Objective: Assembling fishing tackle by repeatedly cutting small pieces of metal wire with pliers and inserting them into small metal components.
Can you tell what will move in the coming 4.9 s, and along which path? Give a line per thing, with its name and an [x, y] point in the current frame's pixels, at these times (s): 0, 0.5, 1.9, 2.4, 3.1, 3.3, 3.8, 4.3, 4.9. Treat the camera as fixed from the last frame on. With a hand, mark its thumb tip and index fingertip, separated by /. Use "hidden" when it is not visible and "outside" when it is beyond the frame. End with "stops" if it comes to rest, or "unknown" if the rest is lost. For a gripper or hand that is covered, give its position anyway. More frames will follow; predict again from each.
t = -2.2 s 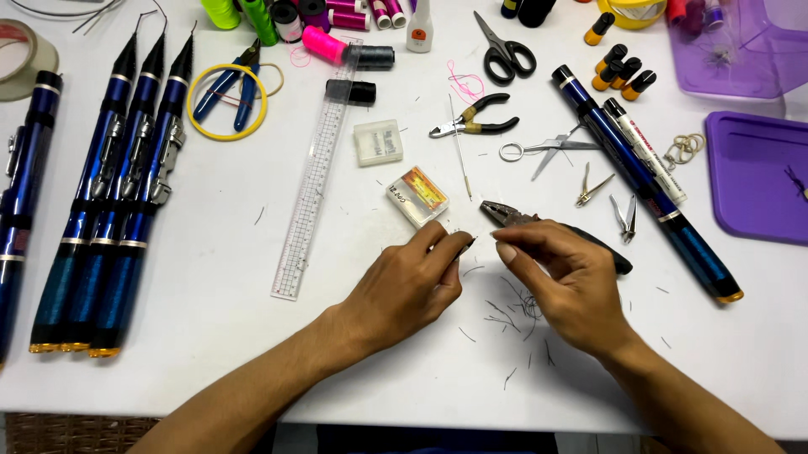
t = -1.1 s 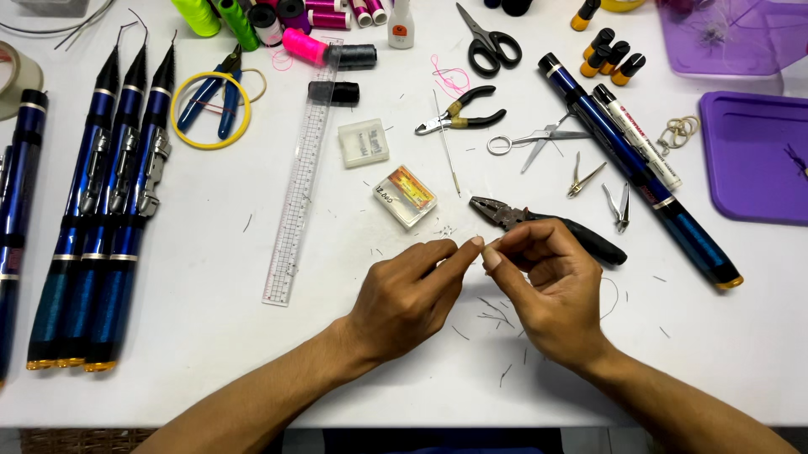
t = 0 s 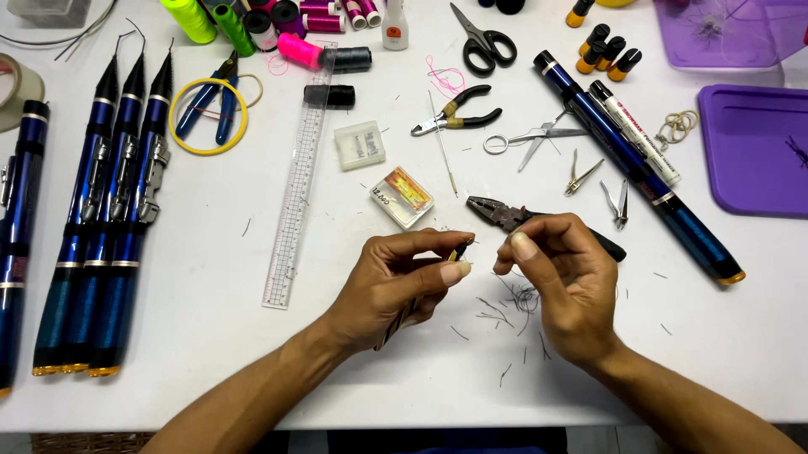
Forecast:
black and gold striped stick: [420, 293] [423, 291] [420, 310] [420, 302] [411, 308] [407, 278] [421, 291] [422, 298] hidden
large black-handled combination pliers: [543, 222] [543, 222] [543, 222] [543, 222] [546, 218] [558, 225] [542, 265] [532, 295] [561, 230]
left hand: [455, 271]/[469, 240] [455, 267]/[473, 238] [466, 281]/[481, 264] [467, 278]/[477, 256] [458, 276]/[463, 263] [448, 263]/[450, 237] [469, 278]/[477, 250] [469, 285]/[476, 260] [459, 285]/[465, 271]
right hand: [519, 244]/[516, 240] [513, 250]/[504, 240] [495, 273]/[482, 266] [498, 270]/[486, 275] [525, 231]/[530, 199] [525, 224]/[542, 214] [486, 275]/[508, 263] [508, 276]/[506, 263] [537, 250]/[587, 257]

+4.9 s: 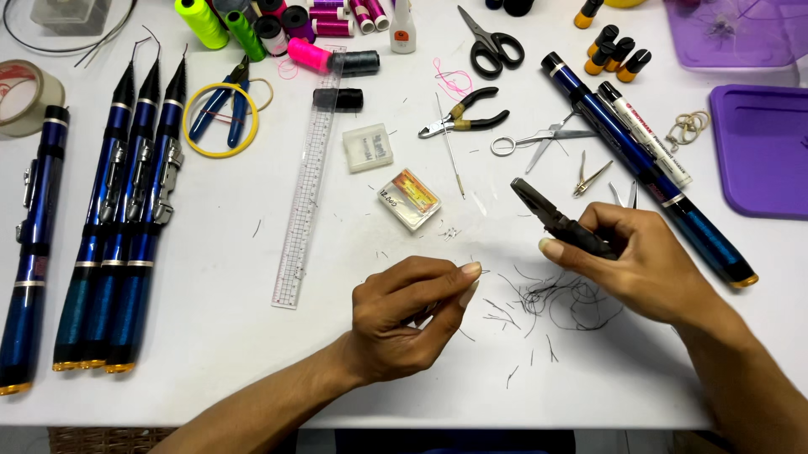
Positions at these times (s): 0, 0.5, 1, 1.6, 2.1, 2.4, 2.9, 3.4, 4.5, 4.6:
black and gold striped stick: hidden hidden hidden hidden hidden [424, 288] [437, 272] hidden hidden hidden
large black-handled combination pliers: [569, 231] [569, 275] [552, 308] [554, 315] [555, 318] [558, 303] [554, 320] [554, 322] [552, 330] [553, 330]
left hand: [467, 285]/[473, 271] [460, 291]/[468, 276] [464, 301]/[472, 288] [465, 304]/[476, 294] [454, 303]/[480, 295] [458, 290]/[480, 286] [460, 290]/[477, 294] stops
right hand: [545, 251]/[595, 258] [535, 291]/[583, 300] [530, 328]/[577, 330] [530, 335]/[571, 335] [550, 317]/[595, 335] [561, 291]/[606, 323] [530, 343]/[560, 344] [536, 326]/[577, 336] [525, 352]/[575, 363] [527, 351]/[572, 361]

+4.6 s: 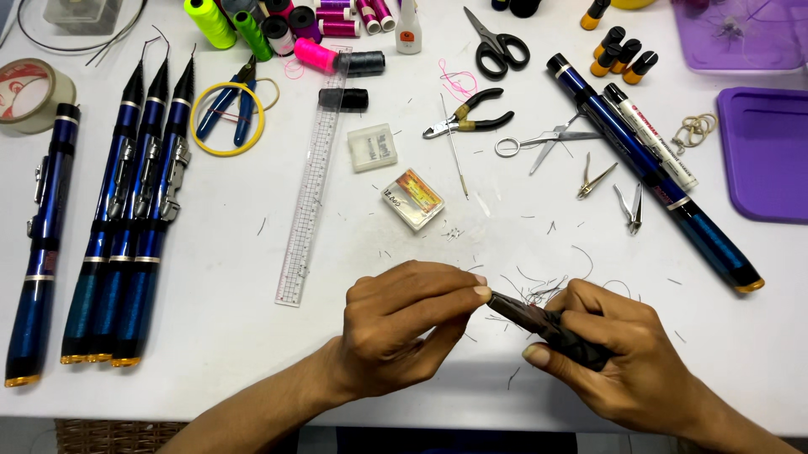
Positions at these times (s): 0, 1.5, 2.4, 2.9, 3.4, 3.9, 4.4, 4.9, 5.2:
black and gold striped stick: hidden hidden hidden [437, 297] [410, 312] stops
large black-handled combination pliers: [555, 330] [557, 329] [558, 326] [570, 306] [554, 265] [526, 273] [468, 348] [485, 349] [495, 339]
clear plastic ruler: [313, 179] [313, 179] [313, 179] [313, 179] [313, 179] [299, 164] [388, 213] [426, 208] [444, 170]
left hand: [462, 295]/[486, 296] [472, 295]/[485, 293] [476, 296]/[491, 294] [463, 294]/[475, 269] [371, 182]/[351, 207] [311, 187]/[289, 154] [380, 262]/[418, 220] [422, 262]/[448, 219] [442, 255]/[420, 200]
right hand: [530, 351]/[575, 362] [529, 351]/[580, 341] [551, 335]/[532, 322] [572, 312]/[550, 310] [544, 270]/[534, 264] [512, 279]/[514, 281] [453, 361]/[463, 357] [469, 360]/[483, 361] [460, 347]/[474, 344]

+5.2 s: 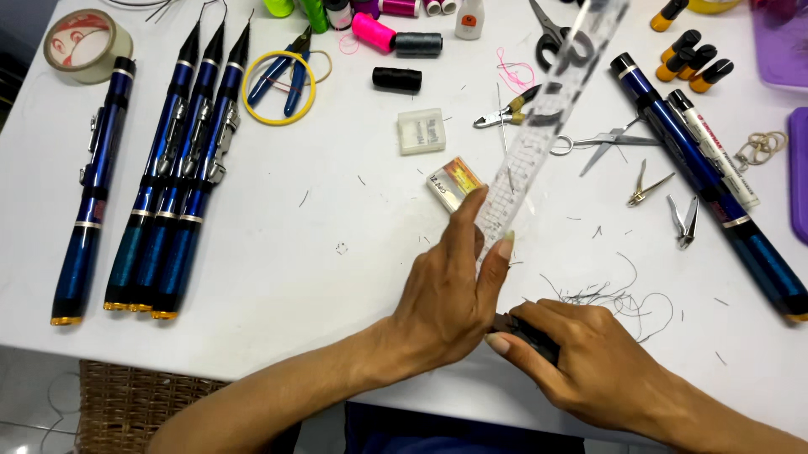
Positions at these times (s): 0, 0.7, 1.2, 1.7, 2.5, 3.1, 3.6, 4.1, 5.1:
large black-handled combination pliers: [537, 338] [572, 284] [586, 277] [569, 293] [589, 290] [579, 301] [577, 314] [581, 302] [600, 249]
clear plastic ruler: [526, 158] [364, 155] [356, 159] stops
left hand: [503, 245]/[481, 189] [383, 169]/[356, 132] [532, 245]/[528, 219] [513, 232]/[517, 228] [513, 261]/[511, 262] [505, 279]/[508, 275] [495, 308]/[501, 303] [500, 270]/[502, 270] [543, 321]/[563, 308]
right hand: [500, 342]/[512, 340] [541, 300]/[604, 313] [553, 293]/[613, 318] [548, 309]/[554, 345] [559, 287]/[601, 311] [542, 310]/[590, 325] [538, 327]/[580, 335] [549, 318]/[599, 331] [575, 264]/[607, 277]

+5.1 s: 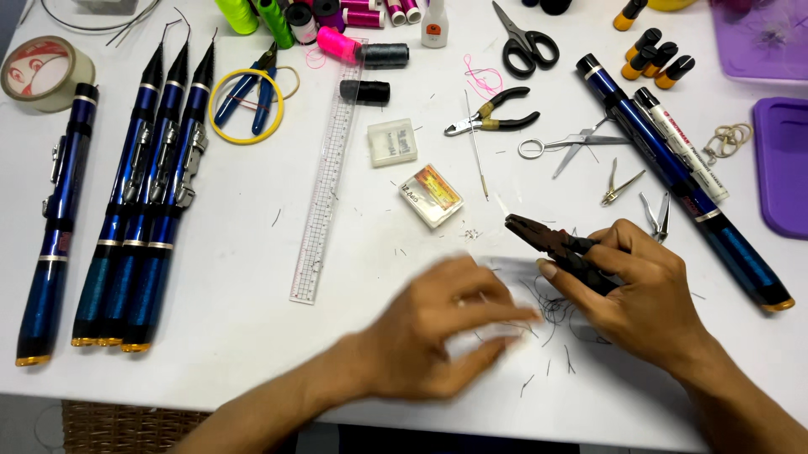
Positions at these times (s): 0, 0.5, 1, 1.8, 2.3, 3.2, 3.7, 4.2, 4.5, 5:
large black-handled combination pliers: [569, 253] [567, 245] [573, 231] stops
right hand: [549, 267]/[582, 278] [546, 265]/[586, 279] [568, 258]/[584, 233] [489, 230]/[488, 210] [429, 211]/[434, 196] [430, 208]/[442, 185] [442, 201]/[457, 175] [434, 196]/[445, 170] [429, 192]/[440, 170] [441, 195]/[448, 176]

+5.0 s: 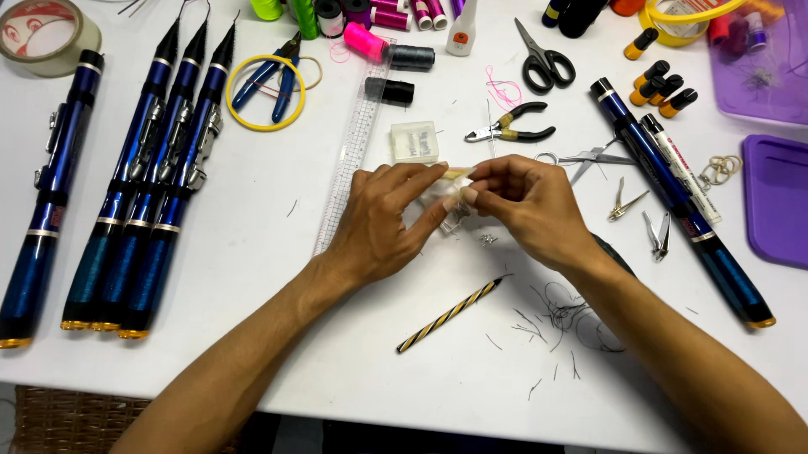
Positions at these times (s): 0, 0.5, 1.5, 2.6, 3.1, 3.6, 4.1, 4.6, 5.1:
black and gold striped stick: [449, 314] [449, 314] [492, 285] hidden [489, 293] [480, 315] [492, 297] hidden hidden
left hand: [451, 199]/[447, 170] [490, 274]/[472, 240] [525, 269]/[531, 245] [517, 280]/[541, 262] [532, 279]/[544, 259] [520, 281]/[536, 263] [532, 289]/[546, 272] [534, 304]/[559, 293] [525, 302]/[554, 287]
right hand: [464, 197]/[471, 179] [552, 233]/[548, 224] [565, 272]/[557, 257] [545, 275]/[560, 269] [566, 274]/[572, 266] [575, 269]/[575, 264] [572, 281]/[551, 265] [553, 296]/[543, 282] [554, 296]/[543, 286]

